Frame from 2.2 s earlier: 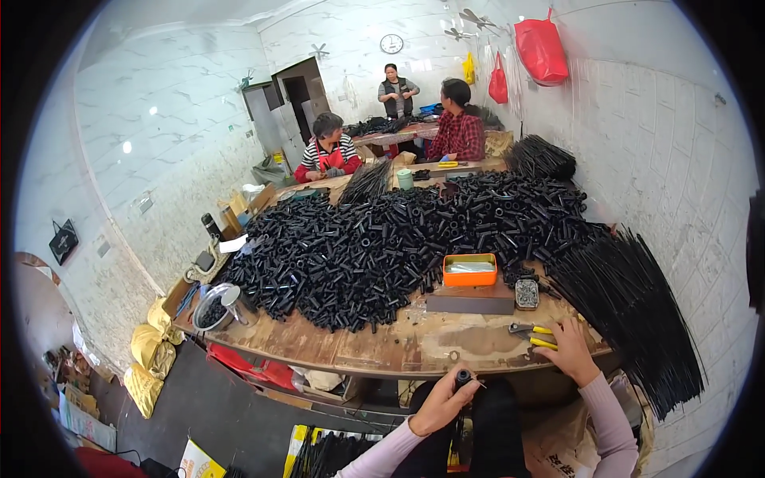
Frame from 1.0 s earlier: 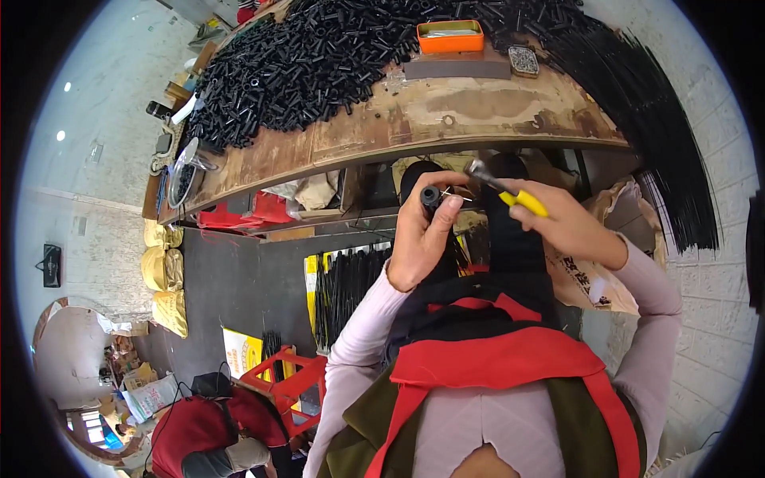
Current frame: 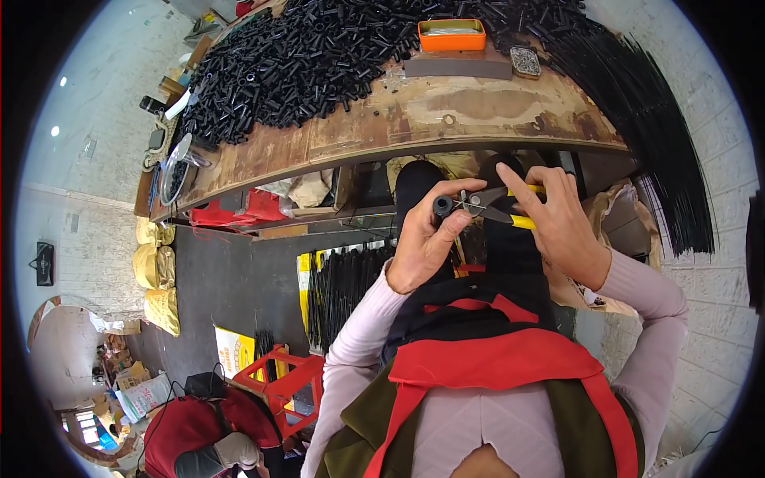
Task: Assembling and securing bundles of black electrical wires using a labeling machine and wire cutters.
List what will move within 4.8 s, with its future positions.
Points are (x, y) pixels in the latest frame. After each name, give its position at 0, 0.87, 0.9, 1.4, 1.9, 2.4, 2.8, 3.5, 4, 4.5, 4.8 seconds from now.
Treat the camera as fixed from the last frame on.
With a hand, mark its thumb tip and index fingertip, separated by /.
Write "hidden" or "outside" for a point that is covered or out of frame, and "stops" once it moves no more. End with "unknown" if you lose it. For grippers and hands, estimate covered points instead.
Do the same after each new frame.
yellow-handled cutting pliers: (493, 204) (516, 216) (518, 220) (526, 245) (522, 243) (509, 218) (514, 218) (520, 63) (540, 37) (557, 72) (570, 131)
black rib bundle with plastic hub: (443, 208) (463, 204) (463, 204) (471, 213) (466, 209) (457, 199) (460, 196) (446, 133) (479, 185) (461, 194) (482, 170)
left hand: (467, 212)/(474, 188) (488, 218)/(495, 191) (489, 222)/(496, 195) (497, 231)/(508, 202) (490, 224)/(499, 194) (479, 210)/(478, 195) (476, 208)/(469, 205) (462, 130)/(467, 137) (495, 191)/(499, 183) (476, 193)/(481, 185) (478, 170)/(496, 153)
right hand: (531, 208)/(505, 167) (544, 247)/(535, 205) (545, 259)/(533, 223) (541, 267)/(530, 240) (548, 269)/(528, 266) (515, 232)/(517, 232) (515, 235)/(524, 246) (537, 70)/(534, 65) (527, 52)/(531, 56) (536, 88)/(531, 84) (536, 153)/(534, 139)

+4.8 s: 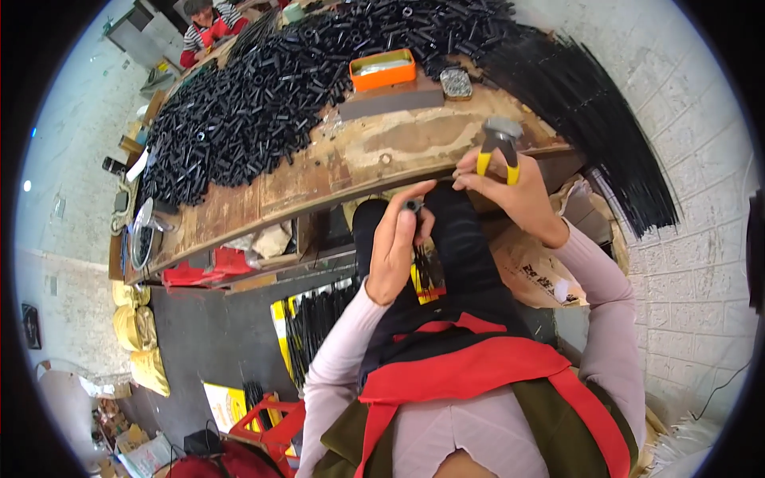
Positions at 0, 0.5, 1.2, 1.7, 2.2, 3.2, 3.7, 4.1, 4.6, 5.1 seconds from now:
yellow-handled cutting pliers: (498, 151) (492, 207) (479, 213) (463, 220) (461, 230) (478, 233) (447, 225) (514, 109) (508, 114) (513, 126)
black rib bundle with plastic hub: (415, 209) (439, 215) (421, 214) (414, 213) (409, 214) (412, 226) (394, 221) (239, 301) (294, 340) hidden
left hand: (409, 211)/(428, 188) (431, 214)/(459, 199) (414, 214)/(442, 194) (409, 214)/(433, 192) (388, 205)/(423, 204) (401, 225)/(429, 237) (377, 211)/(411, 210) (145, 163)/(200, 156) (303, 307)/(295, 300) (359, 236)/(369, 228)
right hand: (467, 180)/(464, 166) (465, 219)/(464, 207) (449, 219)/(446, 209) (441, 218)/(435, 204) (467, 241)/(465, 240) (480, 253)/(475, 251) (450, 238)/(445, 221) (518, 117)/(521, 103) (516, 118)/(511, 105) (552, 141)/(548, 137)

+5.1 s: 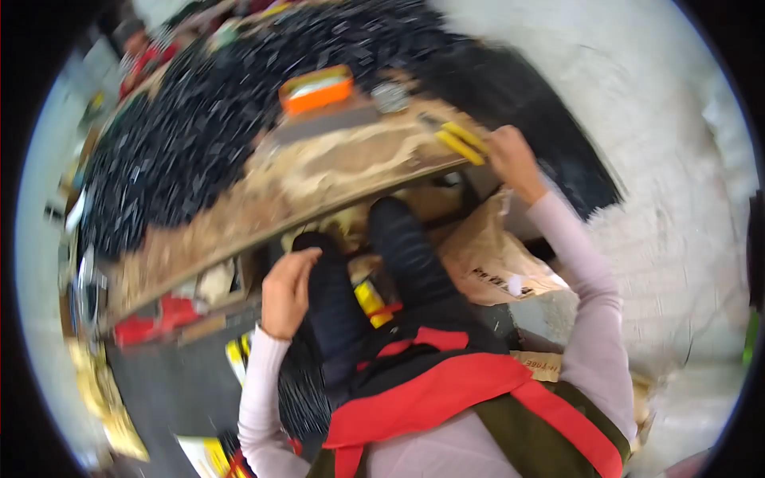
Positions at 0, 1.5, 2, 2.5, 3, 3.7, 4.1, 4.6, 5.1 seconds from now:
bunch of thin black ribs: hidden hidden (524, 109) (522, 29) (403, 34) (301, 148) (325, 173) (340, 173) (332, 170)
left hand: (309, 266)/(318, 257) (398, 308)/(403, 298) (392, 311)/(398, 302) (409, 299)/(414, 291) (371, 126)/(381, 114) (303, 193)/(346, 167) (336, 199)/(372, 174) (353, 191)/(369, 168) (342, 189)/(363, 177)
right hand: (496, 146)/(492, 142) (514, 117)/(520, 116) (511, 106)/(522, 113) (492, 9)/(512, 22) outside/(374, 1) outside/(232, 6) (325, 30)/(302, 61) outside outside/(394, 11)

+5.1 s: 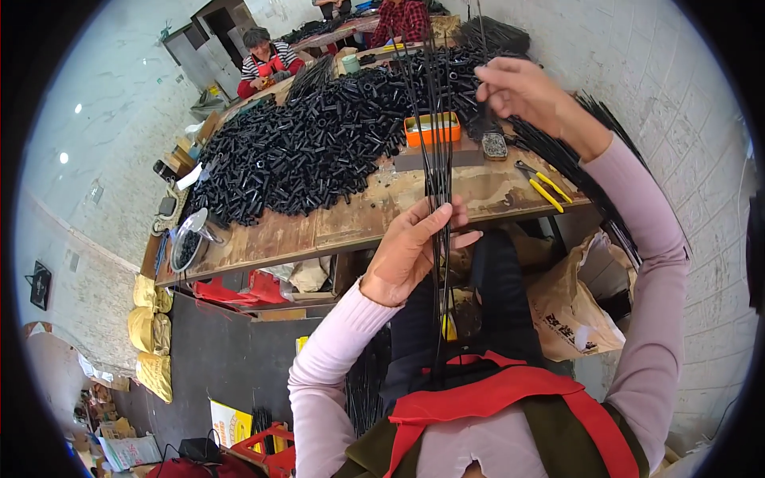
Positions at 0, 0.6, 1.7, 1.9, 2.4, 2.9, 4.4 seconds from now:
bunch of thin black ribs: (439, 191) (443, 186) (456, 212) (454, 209) (440, 205) (442, 168) (444, 176)
left hand: (444, 204)/(459, 200) (438, 167)/(463, 176) (395, 266)/(415, 237) (401, 266)/(418, 236) (430, 224)/(461, 228) (441, 166)/(460, 164) (424, 163)/(454, 161)
right hand: (479, 70)/(483, 81) (426, 67)/(407, 87) (437, 124)/(425, 136) (436, 125)/(425, 137) (420, 111)/(407, 128) (430, 102)/(411, 105) (430, 133)/(417, 135)

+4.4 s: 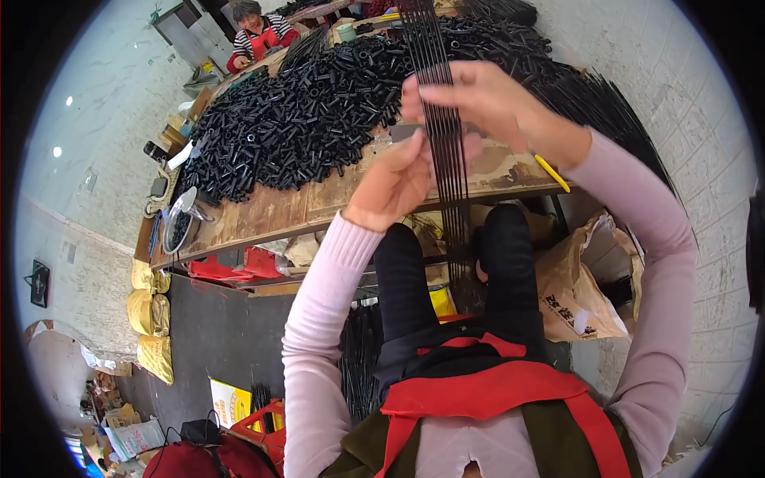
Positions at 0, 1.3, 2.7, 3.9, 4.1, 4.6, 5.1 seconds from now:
bunch of thin black ribs: (446, 149) (440, 177) (442, 145) (438, 158) (440, 162) stops
thin silver tie wire: hidden hidden (434, 96) (447, 120) (451, 126) (454, 130) (456, 134)
left hand: (423, 134)/(458, 134) (432, 159)/(434, 149) (460, 181)/(463, 154) (440, 136)/(440, 118) (442, 141)/(446, 129) (445, 150)/(447, 137) (440, 149)/(444, 136)
right hand: (430, 101)/(416, 104) (438, 208)/(431, 201) (438, 94)/(439, 95) (476, 125)/(447, 109) (488, 139)/(454, 121) (481, 151)/(463, 129) (489, 146)/(470, 120)

